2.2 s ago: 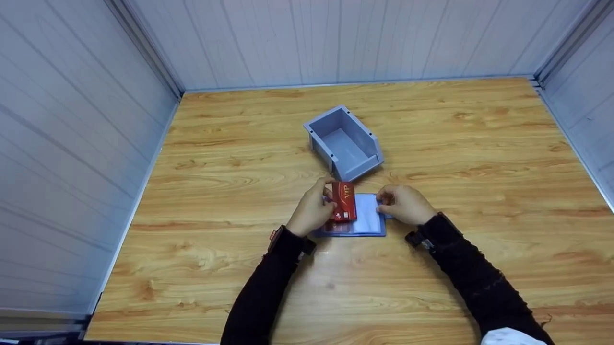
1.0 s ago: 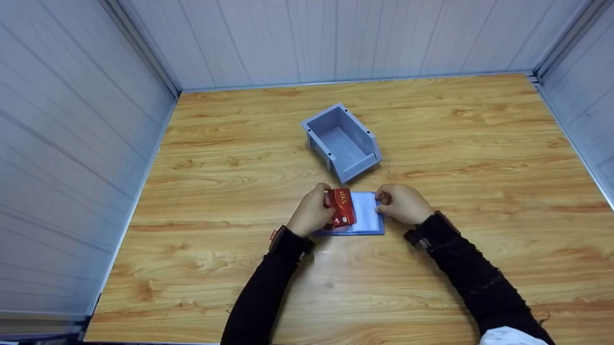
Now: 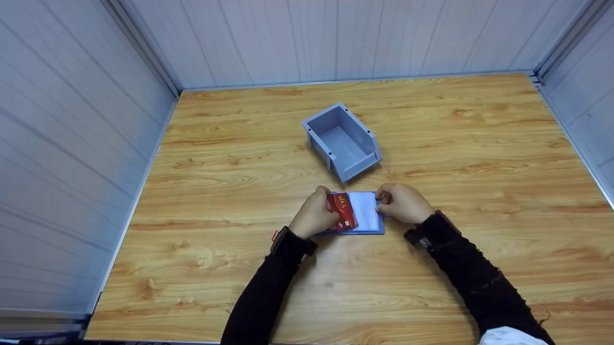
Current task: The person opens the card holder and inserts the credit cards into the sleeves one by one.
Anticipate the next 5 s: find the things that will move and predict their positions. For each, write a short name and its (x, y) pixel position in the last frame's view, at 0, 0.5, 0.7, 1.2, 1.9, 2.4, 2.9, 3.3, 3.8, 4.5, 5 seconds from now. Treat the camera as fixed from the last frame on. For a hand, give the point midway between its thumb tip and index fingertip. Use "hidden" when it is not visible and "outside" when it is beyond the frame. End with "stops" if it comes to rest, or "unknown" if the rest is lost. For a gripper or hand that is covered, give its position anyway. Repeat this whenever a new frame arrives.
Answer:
blue card holder: (350, 214) (350, 213) (350, 213) (349, 213) (350, 214) (349, 213) (349, 213) (349, 214) (351, 214) (361, 213) (363, 210)
red VIP credit card: (342, 212) (349, 210) (351, 210) (358, 211) (361, 211) (362, 212) (362, 212) (362, 212) (362, 212) (362, 212) hidden
left hand: (330, 203) (333, 202) (336, 202) (343, 201) (347, 201) (334, 195) (316, 195) (316, 196) (324, 195) (348, 201) (364, 211)

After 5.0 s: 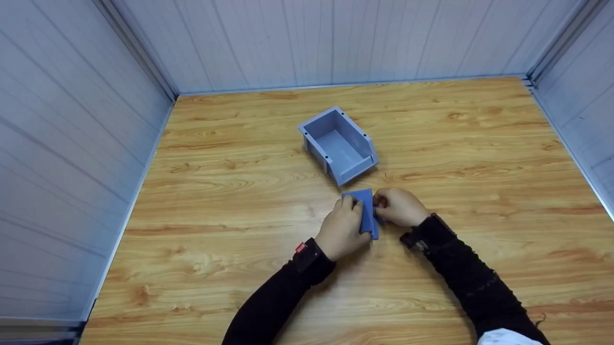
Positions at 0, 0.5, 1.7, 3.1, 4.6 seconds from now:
right hand: (372, 207) (372, 207) (390, 213) (361, 210) unknown

